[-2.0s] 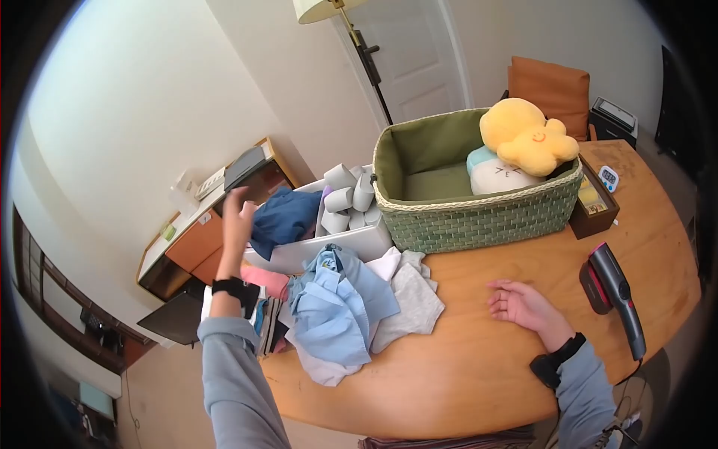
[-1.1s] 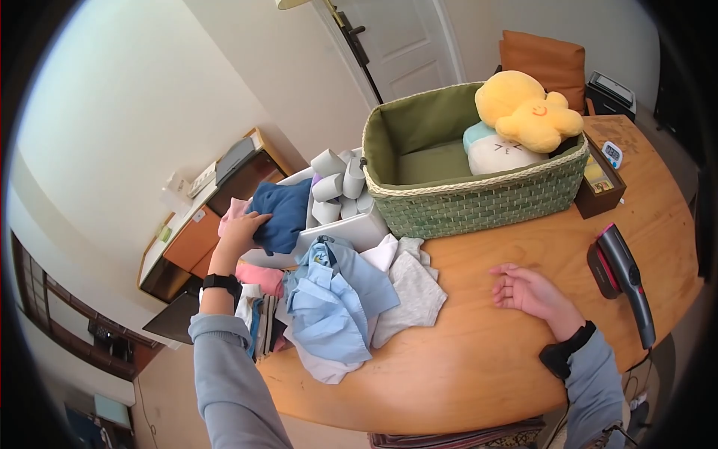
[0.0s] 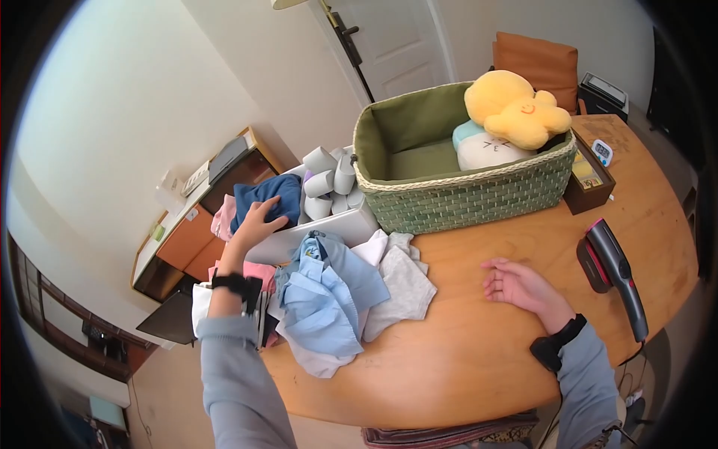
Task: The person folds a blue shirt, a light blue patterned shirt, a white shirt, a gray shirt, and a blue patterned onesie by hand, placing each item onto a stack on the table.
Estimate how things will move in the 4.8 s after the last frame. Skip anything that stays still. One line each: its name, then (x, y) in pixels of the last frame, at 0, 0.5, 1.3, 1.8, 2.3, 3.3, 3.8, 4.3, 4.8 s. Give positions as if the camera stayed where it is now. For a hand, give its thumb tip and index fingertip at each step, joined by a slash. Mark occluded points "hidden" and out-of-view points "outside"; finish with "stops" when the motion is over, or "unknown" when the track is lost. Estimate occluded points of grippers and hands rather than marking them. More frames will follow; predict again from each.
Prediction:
light blue button-up shirt: (331, 304) (351, 315) (490, 298) (527, 316) (510, 311) (509, 306) (484, 308) (424, 299) (429, 302)
blue patterned ruffled onesie: (312, 254) (313, 263) (462, 259) (455, 304) (361, 298) (309, 270) stops
left hand: (284, 222)/(279, 195) (348, 328)/(348, 293) (432, 329)/(438, 269) (466, 327)/(467, 286) (358, 312)/(355, 294) (449, 375)/(473, 338) (381, 285)/(393, 283) (370, 276)/(372, 269) (430, 322)/(440, 295)
right hand: (500, 262)/(484, 267) (500, 263)/(484, 269) (499, 266)/(480, 268) (481, 233)/(464, 233) (508, 257)/(492, 257) (505, 249)/(489, 246) (490, 230)/(475, 226) (507, 255)/(487, 248) (506, 283)/(486, 264)

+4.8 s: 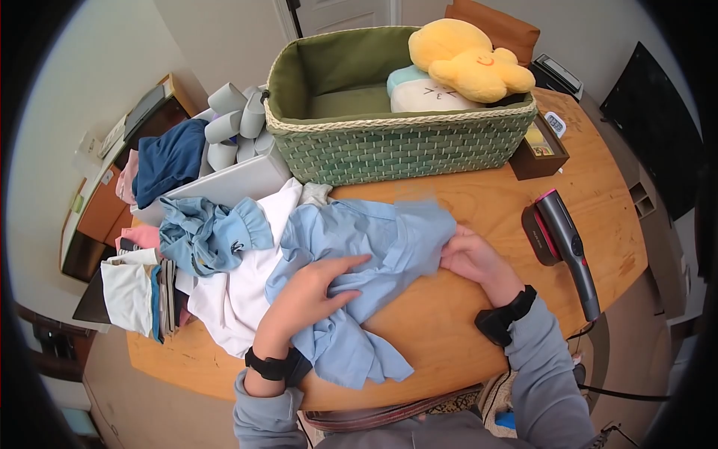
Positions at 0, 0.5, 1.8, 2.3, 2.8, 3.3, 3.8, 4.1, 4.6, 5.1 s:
light blue button-up shirt: (353, 269) (343, 279) (347, 298) (355, 295) (374, 318) (357, 323) (364, 322) (365, 324) (366, 325) (386, 334)
left hand: (356, 294)/(367, 262) (294, 281)/(314, 267) (185, 240)/(186, 220) (256, 252)/(249, 240) (157, 334)/(162, 349) (172, 291)/(177, 278) (314, 264)/(305, 263) (334, 292)/(317, 263) (307, 282)/(292, 266) (256, 317)/(253, 310)
right hand: (446, 249)/(421, 225) (436, 241)/(411, 209) (435, 237)/(413, 225) (441, 231)/(418, 222) (436, 234)/(414, 225) (429, 248)/(408, 238) (438, 258)/(410, 239) (439, 263)/(408, 238) (441, 262)/(408, 228) (443, 255)/(416, 230)

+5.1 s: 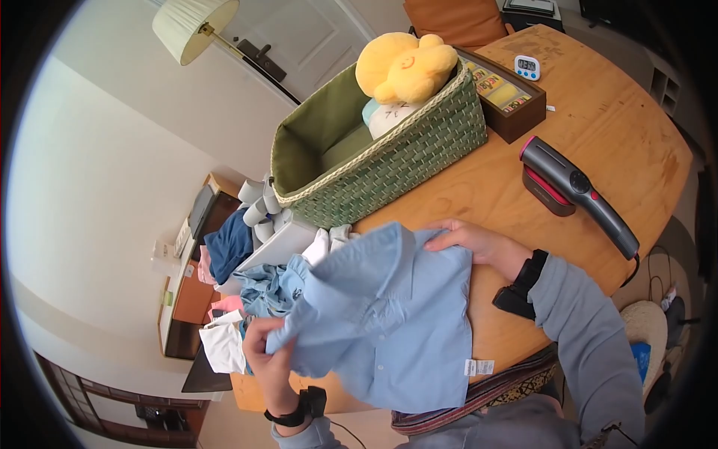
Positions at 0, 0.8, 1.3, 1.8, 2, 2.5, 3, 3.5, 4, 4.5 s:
light blue button-up shirt: (387, 326) (392, 328) (398, 325) (422, 309) (418, 308) (413, 312) (410, 313) (401, 312) (412, 312) (407, 313)
left hand: (287, 326)/(282, 321) (361, 298)/(357, 266) (383, 242)/(382, 229) (365, 254)/(356, 230) (334, 295)/(326, 278) (300, 346)/(289, 336) (272, 342)/(264, 353) (414, 368)/(405, 359) (394, 340)/(381, 309) (359, 318)/(350, 285)
right hand: (427, 249)/(406, 236) (424, 267)/(400, 245) (422, 262)/(395, 239) (454, 188)/(439, 194) (452, 184)/(439, 190) (450, 187)/(437, 194) (452, 185)/(440, 193) (446, 196)/(437, 204) (441, 198)/(431, 201) (442, 199)/(430, 201)

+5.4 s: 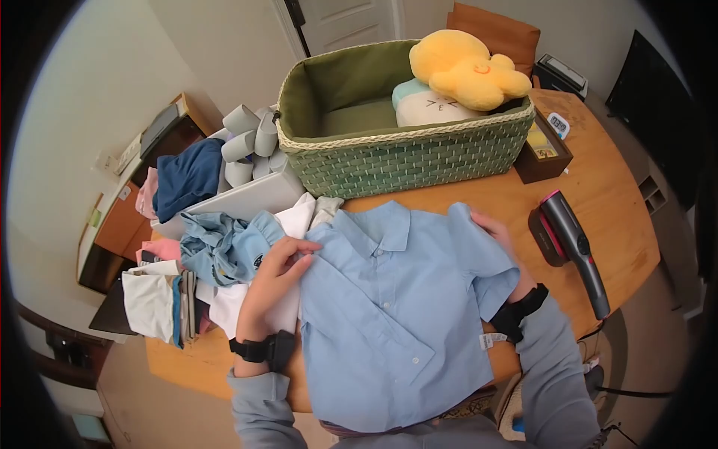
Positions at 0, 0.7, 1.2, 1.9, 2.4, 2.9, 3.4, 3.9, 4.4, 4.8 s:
light blue button-up shirt: (393, 314) (375, 323) (372, 330) (332, 350) (340, 347) (349, 346) (364, 342) (377, 332) (389, 322) (366, 316)
left hand: (309, 261)/(317, 249) (297, 265)/(297, 243) (293, 266)/(296, 246) (292, 267)/(297, 249) (294, 266)/(299, 250) (295, 267)/(300, 250) (294, 267)/(299, 251) (309, 278)/(300, 237) (314, 277)/(312, 254) (291, 258)/(292, 248)
right hand: (472, 213)/(458, 214) (483, 211)/(466, 211) (522, 317)/(508, 263) (391, 352)/(353, 312) (379, 336)/(368, 323) (413, 298)/(386, 280) (446, 274)/(431, 232) (453, 266)/(444, 214) (438, 252)/(434, 226) (441, 246)/(431, 233)

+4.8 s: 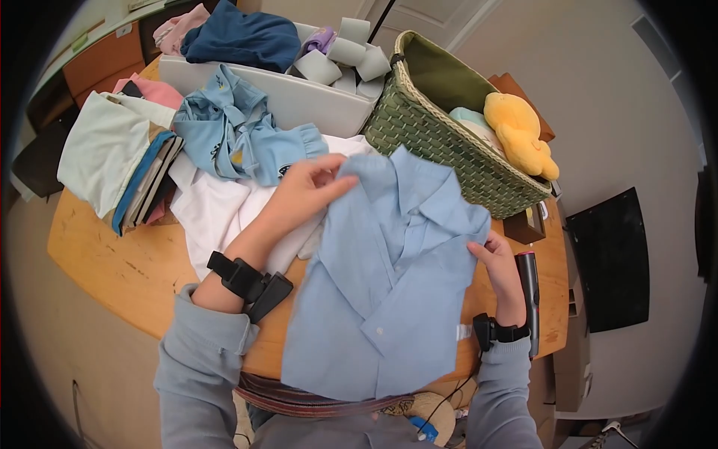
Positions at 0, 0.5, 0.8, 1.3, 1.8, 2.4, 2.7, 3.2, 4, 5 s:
light blue button-up shirt: (387, 281) (382, 273) (384, 272) (408, 248) (413, 282) (427, 292) (424, 292) (422, 293) (423, 293) (428, 292)
left hand: (356, 188)/(357, 178) (349, 184)/(347, 177) (348, 180)/(343, 179) (355, 183)/(361, 178) (336, 246)/(355, 259) (334, 263)/(342, 263) (353, 236)/(361, 215) (340, 290)/(357, 269) (354, 265)/(365, 248) (386, 311)/(408, 260)
right hand: (469, 246)/(462, 233) (468, 255)/(462, 238) (472, 258)/(466, 252) (499, 246)/(491, 237) (497, 246)/(484, 252) (488, 253)/(477, 271) (483, 256)/(473, 262) (471, 268)/(459, 258) (471, 275)/(458, 261) (472, 269)/(460, 254)

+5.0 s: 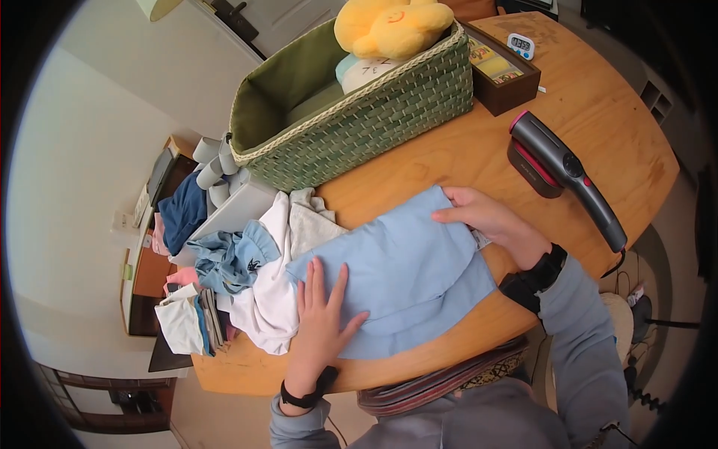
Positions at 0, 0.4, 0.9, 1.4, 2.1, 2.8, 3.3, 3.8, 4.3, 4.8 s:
left hand: (364, 315)/(345, 268) (353, 313)/(335, 264) (354, 312)/(336, 262) (410, 344)/(411, 295) (336, 309)/(319, 276) (334, 295)/(329, 281) (318, 286)/(305, 297) (317, 286)/(303, 293) (307, 282)/(294, 288) (305, 279)/(284, 274)
right hand: (433, 216)/(420, 206) (449, 180)/(449, 161) (435, 214)/(422, 186) (446, 190)/(439, 176) (444, 185)/(443, 173) (445, 187)/(439, 177) (444, 190)/(439, 178) (443, 190)/(440, 179) (444, 189)/(440, 180) (429, 212)/(422, 194)

